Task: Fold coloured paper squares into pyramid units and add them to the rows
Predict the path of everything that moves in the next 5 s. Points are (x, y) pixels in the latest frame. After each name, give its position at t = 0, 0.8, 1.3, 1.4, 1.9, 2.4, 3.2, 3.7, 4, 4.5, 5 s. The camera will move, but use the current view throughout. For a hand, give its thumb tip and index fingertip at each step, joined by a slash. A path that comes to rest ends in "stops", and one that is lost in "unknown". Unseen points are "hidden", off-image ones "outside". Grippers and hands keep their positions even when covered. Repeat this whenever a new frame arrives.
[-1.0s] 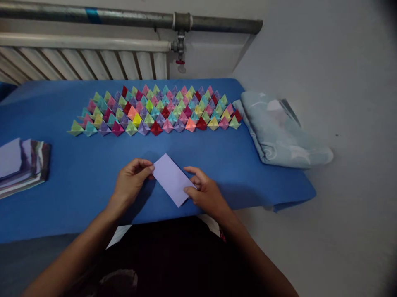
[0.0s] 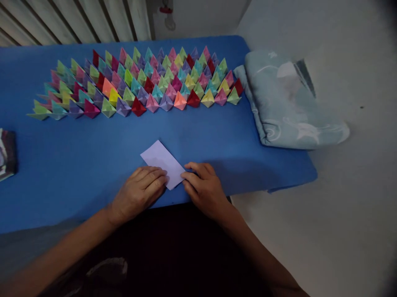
lavender origami paper: (163, 163) (163, 159) (165, 159) (166, 159) (165, 160) (163, 158) (166, 158) (167, 174) (169, 187) (169, 191) (169, 181)
left hand: (163, 183)/(169, 179) (163, 170)/(159, 172) (164, 169)/(159, 171) (164, 169)/(159, 171) (163, 169)/(155, 172) (164, 176)/(175, 172) (166, 173)/(171, 167) (161, 172)/(158, 173) (156, 157)/(152, 163) (161, 166)/(155, 171) (153, 153)/(151, 157)
right hand: (185, 179)/(179, 176) (186, 170)/(187, 175) (189, 170)/(188, 177) (189, 170)/(188, 178) (189, 172)/(187, 175) (189, 172)/(187, 173) (183, 174)/(180, 168) (166, 167)/(162, 157) (164, 174)/(161, 164) (164, 176)/(164, 166) (167, 169)/(162, 156)

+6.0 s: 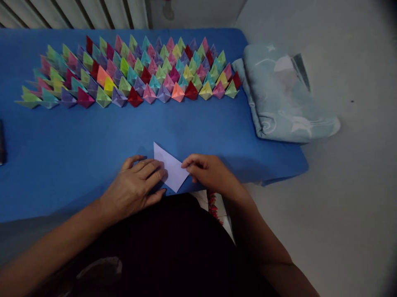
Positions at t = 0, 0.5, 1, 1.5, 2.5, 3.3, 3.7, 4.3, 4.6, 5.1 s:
lavender origami paper: (171, 169) (172, 169) (167, 162) (167, 162) (167, 162) (167, 161) (166, 160) (169, 160) (169, 161) (162, 163)
left hand: (163, 185)/(167, 173) (164, 181)/(166, 177) (162, 177)/(165, 175) (164, 172)/(162, 174) (162, 170)/(160, 173) (153, 171)/(171, 168) (156, 170)/(173, 165) (162, 169)/(169, 157) (153, 171)/(150, 156) (152, 181)/(155, 164)
right hand: (190, 168)/(181, 170) (196, 171)/(185, 169) (188, 170)/(184, 172) (190, 166)/(189, 172) (192, 165)/(187, 172) (196, 168)/(188, 171) (181, 182)/(176, 168) (179, 174)/(178, 168) (181, 170)/(182, 161) (171, 180)/(176, 184)

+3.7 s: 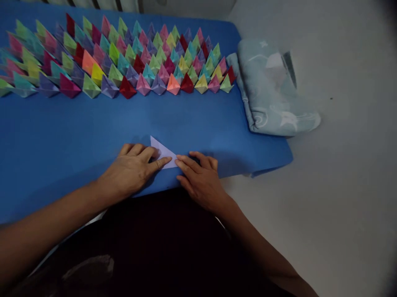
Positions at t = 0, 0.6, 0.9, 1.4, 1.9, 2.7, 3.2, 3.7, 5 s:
lavender origami paper: (163, 153) (166, 154) (166, 154) (160, 156) (132, 182) (145, 214) (137, 209) (129, 210) (128, 179)
left hand: (153, 164)/(170, 158) (158, 163)/(165, 150) (150, 165)/(145, 150) (150, 175)/(151, 158) (110, 196)/(119, 187) (122, 215)/(122, 214) (122, 187)/(138, 190) (128, 186)/(124, 191) (119, 169)/(116, 175)
right hand: (178, 175)/(173, 162) (176, 167)/(175, 162) (178, 163)/(179, 155) (169, 173)/(175, 177) (141, 212)/(147, 190) (132, 221)/(126, 189) (135, 191)/(129, 192) (145, 200)/(125, 191) (133, 186)/(144, 153)

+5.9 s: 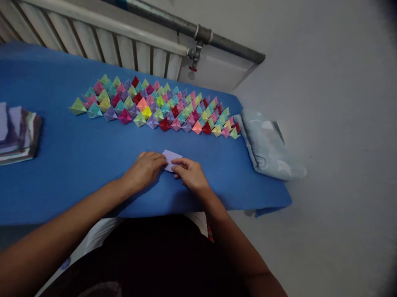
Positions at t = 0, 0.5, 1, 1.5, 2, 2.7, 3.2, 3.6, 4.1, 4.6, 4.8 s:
left hand: (160, 163)/(167, 165) (161, 166)/(167, 167) (165, 170)/(166, 164) (167, 169)/(165, 165) (165, 167)/(165, 165) (163, 160)/(161, 162) (162, 157)/(158, 161) (163, 157)/(157, 162) (162, 157)/(158, 161) (157, 161)/(170, 161) (159, 162)/(170, 162)
right hand: (171, 167)/(169, 163) (180, 166)/(168, 161) (179, 166)/(173, 159) (177, 166)/(173, 159) (178, 165)/(173, 159) (178, 158)/(175, 160) (177, 156)/(179, 161) (177, 156)/(180, 161) (177, 156)/(181, 160) (181, 156)/(186, 156) (183, 151)/(180, 149)

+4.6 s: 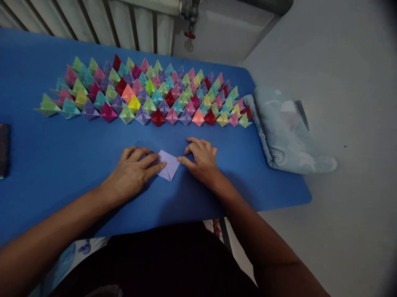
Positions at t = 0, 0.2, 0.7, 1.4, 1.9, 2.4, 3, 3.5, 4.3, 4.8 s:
left hand: (151, 166)/(167, 164) (153, 167)/(167, 165) (146, 174)/(158, 169) (156, 171)/(157, 169) (156, 164)/(155, 166) (155, 162)/(152, 167) (153, 163)/(149, 167) (151, 162)/(148, 163) (154, 172)/(166, 167) (161, 162)/(164, 164)
right hand: (180, 157)/(185, 156) (180, 153)/(177, 150) (175, 164)/(165, 160) (165, 165)/(163, 168) (163, 162)/(164, 166) (164, 160)/(165, 165) (165, 160)/(159, 161) (164, 160)/(157, 155) (165, 160)/(156, 152) (190, 157)/(182, 148)

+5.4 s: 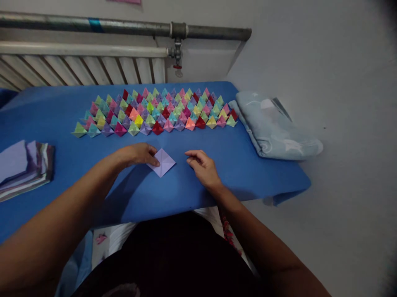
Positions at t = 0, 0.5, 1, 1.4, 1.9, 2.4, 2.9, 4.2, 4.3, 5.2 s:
lavender origami paper: (163, 163) (165, 158) (166, 157) (165, 164) (167, 171) (167, 168) stops
left hand: (161, 166)/(159, 164) (168, 163)/(166, 160) (163, 157)/(161, 159) (161, 161)/(161, 163) (159, 176)/(163, 174) (160, 167)/(157, 173) (160, 168)/(156, 172) (160, 175)/(168, 171) (161, 175)/(169, 171) (158, 181)/(167, 173)
right hand: (188, 159)/(184, 155) (165, 160)/(163, 160) (170, 157)/(172, 163) (167, 163)/(167, 164) (176, 176)/(174, 175) (176, 169)/(177, 173) (177, 167)/(179, 173) (174, 173)/(163, 169) (177, 173)/(164, 168) (178, 182)/(165, 172)

